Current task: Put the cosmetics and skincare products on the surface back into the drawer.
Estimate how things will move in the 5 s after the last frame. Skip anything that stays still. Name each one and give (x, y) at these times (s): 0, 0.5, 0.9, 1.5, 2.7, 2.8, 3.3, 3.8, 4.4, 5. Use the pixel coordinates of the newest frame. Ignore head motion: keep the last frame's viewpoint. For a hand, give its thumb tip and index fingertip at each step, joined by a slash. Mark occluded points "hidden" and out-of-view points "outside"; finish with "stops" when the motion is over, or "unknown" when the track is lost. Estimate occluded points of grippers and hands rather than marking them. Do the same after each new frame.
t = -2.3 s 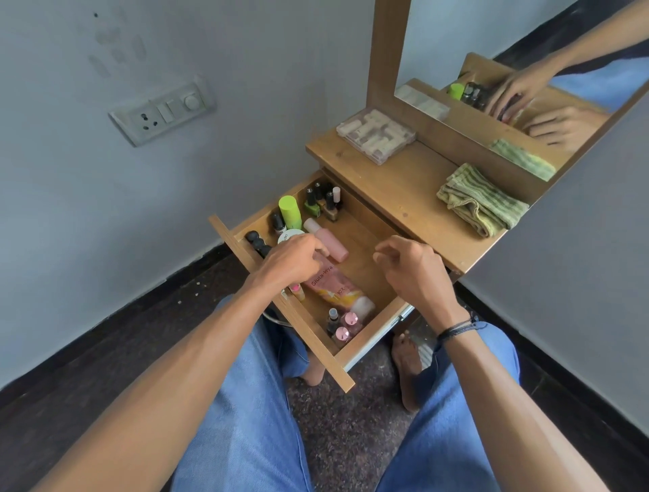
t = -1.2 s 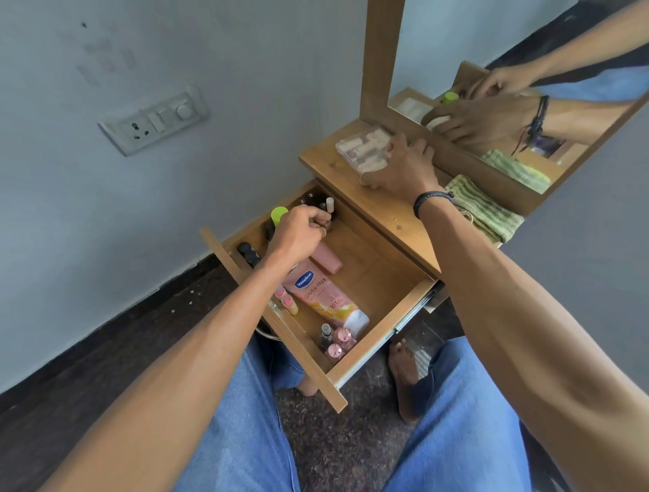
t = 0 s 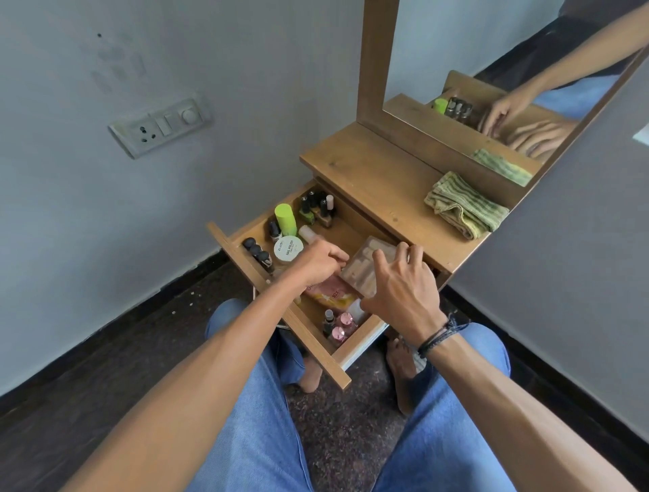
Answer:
clear plastic cosmetics case: (367, 266) (359, 266) (357, 265) (357, 264) (364, 284) stops
left hand: (335, 271)/(346, 258) (328, 266)/(340, 255) (327, 268)/(338, 258) (334, 271)/(339, 260) (332, 262)/(344, 251) (321, 245)/(335, 234) (242, 301)/(237, 272) (269, 319)/(264, 284) (270, 316)/(266, 287) (267, 309)/(267, 290)
right hand: (362, 303)/(382, 257) (351, 296)/(376, 260) (357, 295)/(375, 261) (363, 284)/(374, 263) (389, 283)/(383, 276) (386, 282)/(380, 277) (382, 301)/(376, 298) (382, 307)/(374, 300) (329, 256)/(324, 255) (289, 263)/(291, 247)

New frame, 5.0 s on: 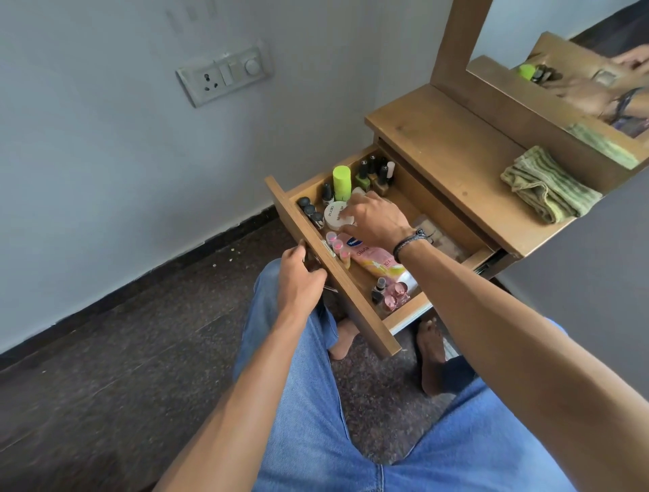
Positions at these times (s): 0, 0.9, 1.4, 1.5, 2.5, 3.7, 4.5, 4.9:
small pink bottle with white cap: (359, 194) (363, 198) (374, 206) (376, 206) (380, 209) (324, 200) (377, 218) (384, 205)
round white cream jar: (338, 214) (348, 212) (348, 212) (348, 212) (348, 212) (346, 207) (398, 204) (408, 198)
left hand: (318, 269)/(319, 251) (319, 266)/(320, 245) (321, 268)/(320, 245) (321, 268)/(320, 245) (293, 252)/(297, 225) (315, 186)/(306, 177) (368, 202)/(355, 194) (367, 204)/(362, 194)
right hand: (342, 228)/(344, 212) (367, 205)/(372, 199) (385, 219)/(388, 209) (383, 221)/(388, 208) (384, 222)/(392, 213) (340, 223)/(356, 197) (399, 219)/(404, 213) (379, 218)/(384, 215)

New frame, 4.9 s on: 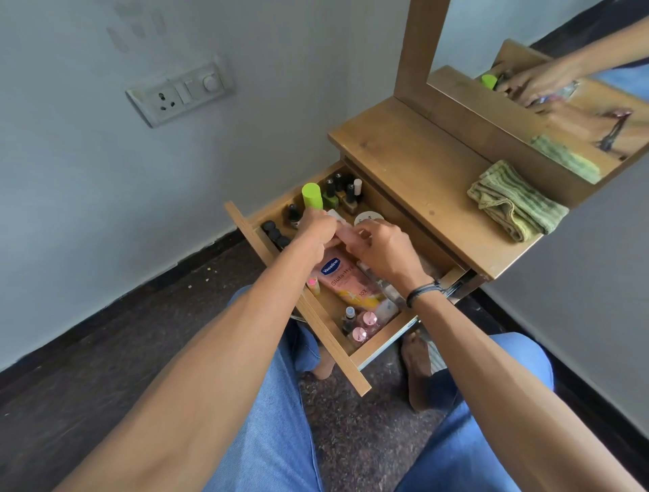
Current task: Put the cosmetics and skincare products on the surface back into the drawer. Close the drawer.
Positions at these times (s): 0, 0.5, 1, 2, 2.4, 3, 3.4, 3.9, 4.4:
small pink bottle with white cap: (346, 232) (335, 224) (338, 224) (346, 241) (346, 241) (346, 241) (346, 241) hidden hidden
wooden drawer: (343, 267) (343, 267) (343, 267) (343, 267) (341, 269) (356, 259) (371, 240) (390, 232) (398, 231)
left hand: (336, 224)/(330, 213) (308, 189)/(310, 168) (310, 203)/(318, 191) (266, 236)/(264, 212) (276, 293)/(264, 266) (310, 279)/(297, 249) (344, 264)/(328, 238) (389, 228)/(361, 209) (404, 224)/(399, 208)
right hand: (347, 240)/(353, 236) (347, 233)/(350, 228) (347, 233)/(350, 232) (404, 251)/(398, 247) (399, 285)/(395, 283) (408, 296)/(406, 293) (356, 335)/(360, 340) (392, 308)/(404, 275) (412, 292)/(433, 258)

